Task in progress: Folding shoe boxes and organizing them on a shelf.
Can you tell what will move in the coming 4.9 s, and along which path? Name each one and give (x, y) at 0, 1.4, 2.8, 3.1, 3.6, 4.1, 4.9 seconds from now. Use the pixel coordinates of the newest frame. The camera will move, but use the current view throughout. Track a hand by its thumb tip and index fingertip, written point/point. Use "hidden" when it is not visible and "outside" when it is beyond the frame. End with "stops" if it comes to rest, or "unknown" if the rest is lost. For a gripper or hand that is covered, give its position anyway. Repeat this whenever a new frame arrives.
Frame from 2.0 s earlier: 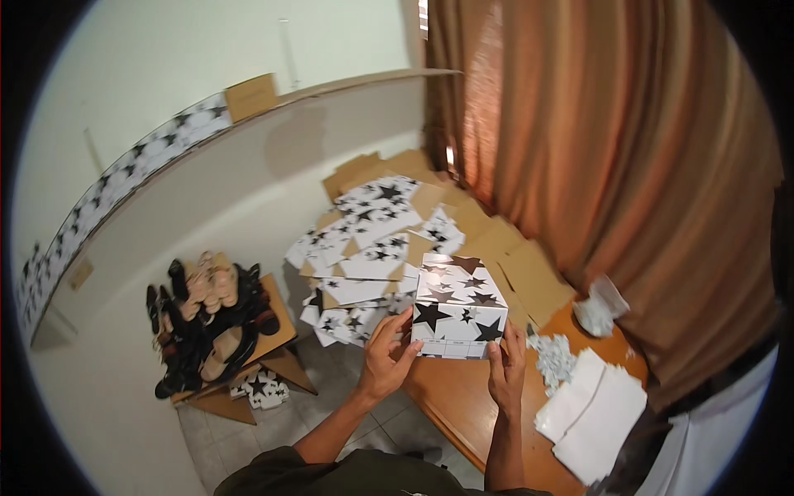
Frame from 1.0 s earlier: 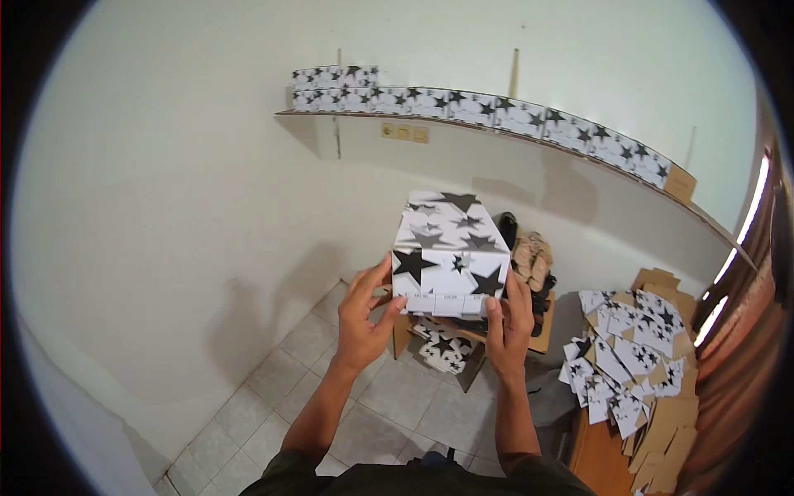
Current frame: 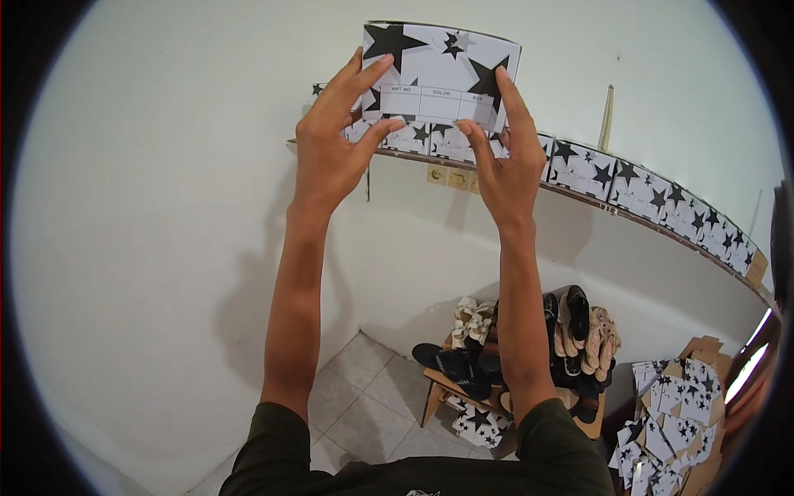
assembled star-patterned shoe box: (438, 77) (441, 99) (447, 99) (448, 98) (450, 99) (451, 93) (451, 93)
left hand: (400, 122)/(390, 59) (347, 109)/(341, 90) (362, 107)/(363, 94) (367, 115)/(370, 100) (368, 116)/(372, 102) (366, 119)/(370, 103) (432, 255)/(450, 243)
right hand: (459, 124)/(497, 75) (363, 105)/(366, 87) (377, 109)/(376, 97) (374, 112)/(377, 99) (376, 112)/(380, 98) (374, 114)/(384, 95) (459, 273)/(492, 265)

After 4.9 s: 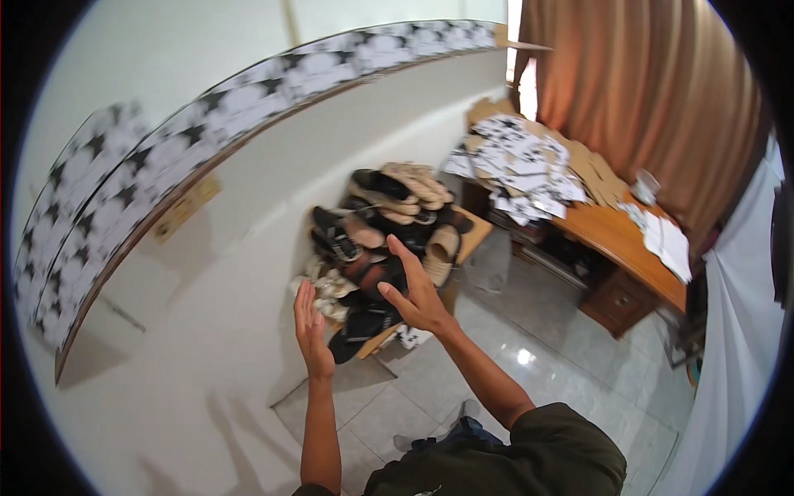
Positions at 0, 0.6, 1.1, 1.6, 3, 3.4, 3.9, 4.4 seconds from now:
foldable star-patterned shoe box blank: (504, 138) (504, 138) (504, 138) (504, 138) (511, 134) (515, 131) (536, 138) (561, 141)
left hand: (332, 311)/(317, 277) (606, 239)/(592, 224) (593, 180)/(582, 174) (575, 140)/(565, 137) (534, 130)/(529, 122) (538, 123)/(534, 116) (547, 114)/(541, 120) (576, 121)/(566, 119)
right hand: (382, 286)/(395, 238) (633, 249)/(638, 233) (618, 188)/(620, 179) (595, 147)/(596, 142) (535, 123)/(538, 127) (539, 117)/(541, 118) (570, 115)/(568, 114) (600, 126)/(598, 127)

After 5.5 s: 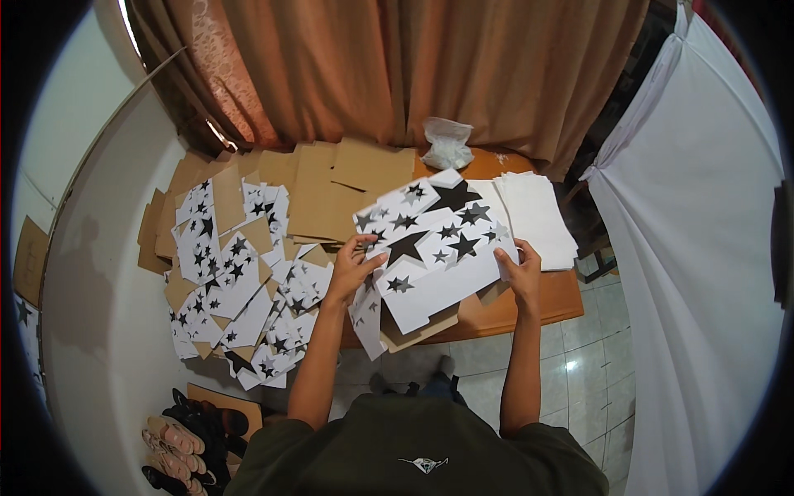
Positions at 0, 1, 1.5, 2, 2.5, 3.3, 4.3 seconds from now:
foldable star-patterned shoe box blank: (434, 254) (530, 245) (460, 238) (427, 232) (435, 220) (444, 215) (443, 220)
left hand: (383, 257)/(373, 240) (452, 272)/(444, 257) (389, 247)/(393, 255) (385, 245)/(381, 243) (401, 247)/(382, 236) (405, 249)/(395, 242) (413, 256)/(406, 239)
right hand: (497, 248)/(504, 238) (551, 204)/(531, 210) (489, 211)/(488, 217) (459, 232)/(476, 230) (465, 235)/(479, 229) (465, 245)/(472, 235) (466, 250)/(472, 228)

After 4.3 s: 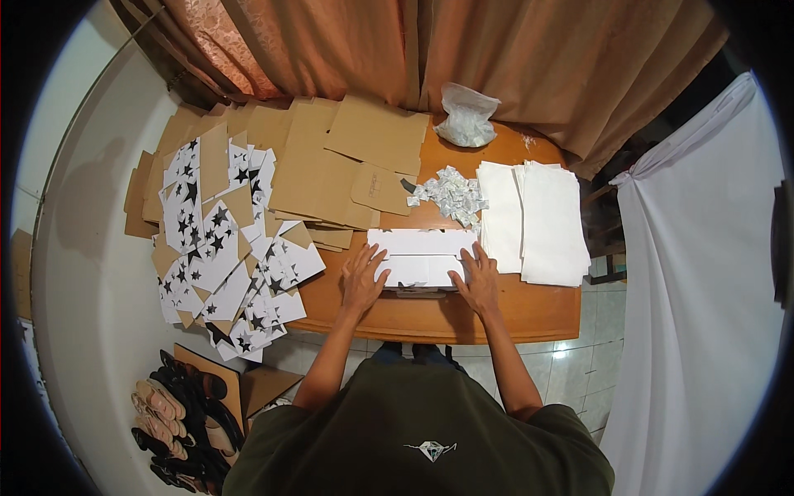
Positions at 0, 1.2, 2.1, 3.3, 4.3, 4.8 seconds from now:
left hand: (389, 272)/(384, 250) (391, 263)/(388, 245) (416, 294)/(420, 246) (421, 282)/(414, 275) (388, 266)/(385, 259) (387, 278)/(387, 252)

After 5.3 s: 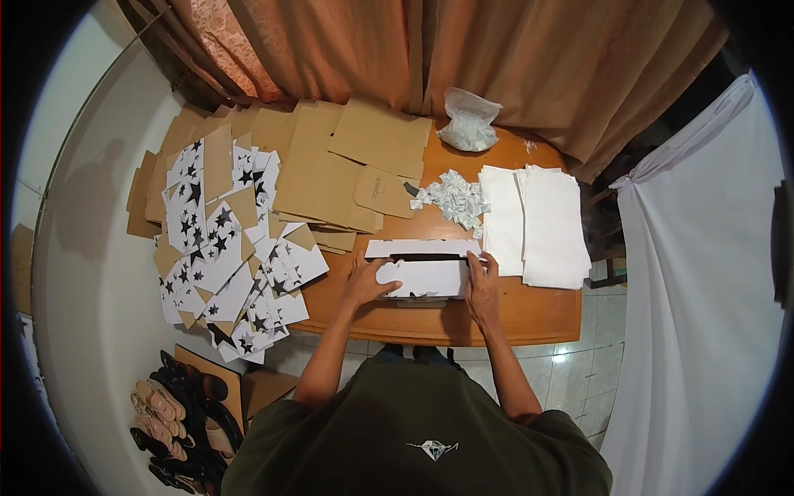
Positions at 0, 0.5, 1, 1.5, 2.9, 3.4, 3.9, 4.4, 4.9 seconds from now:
left hand: (400, 286)/(389, 260) (382, 264)/(373, 249) (377, 277)/(380, 252) (375, 274)/(383, 253) (394, 241)/(393, 234) (393, 256)/(395, 244) (385, 261)/(394, 247) (379, 266)/(390, 259) (366, 253)/(364, 244)
right hand: (470, 275)/(470, 253) (487, 261)/(488, 249) (462, 279)/(470, 253) (485, 268)/(491, 252) (467, 272)/(497, 251) (489, 288)/(487, 253) (480, 270)/(495, 249) (478, 272)/(492, 249) (473, 288)/(473, 253)

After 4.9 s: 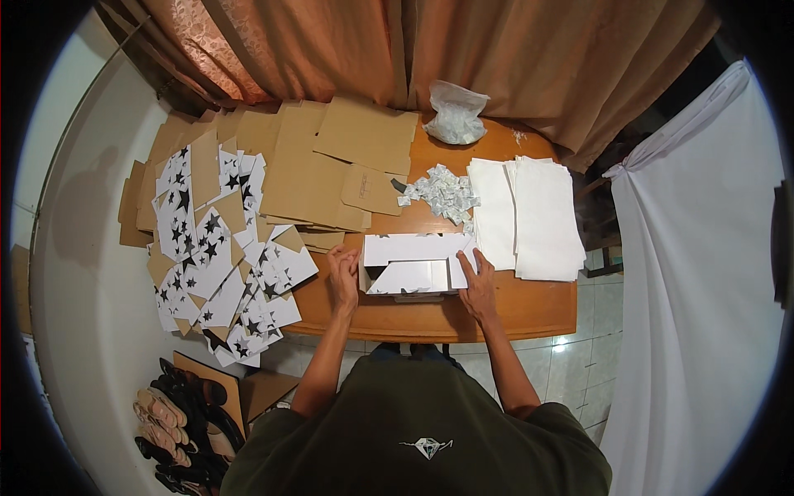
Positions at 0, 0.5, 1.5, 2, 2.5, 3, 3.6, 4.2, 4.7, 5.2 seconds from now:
foldable star-patterned shoe box blank: (416, 264) (421, 263) (422, 267) (422, 269) (419, 270) (419, 269) (422, 260) (434, 240) (422, 258) (424, 258)
left hand: (352, 256)/(350, 246) (395, 274)/(393, 259) (411, 287)/(407, 267) (401, 290)/(392, 266) (395, 292)/(392, 271) (392, 282)/(380, 255) (392, 276)/(355, 247) (372, 260)/(359, 236) (376, 267)/(364, 254) (388, 285)/(375, 294)
right hand: (463, 287)/(462, 252) (458, 287)/(462, 254) (463, 298)/(453, 270) (452, 297)/(452, 273) (448, 296)/(448, 273) (450, 292)/(452, 266) (457, 282)/(477, 257) (491, 253)/(495, 240) (466, 271)/(476, 261) (472, 247)/(490, 231)

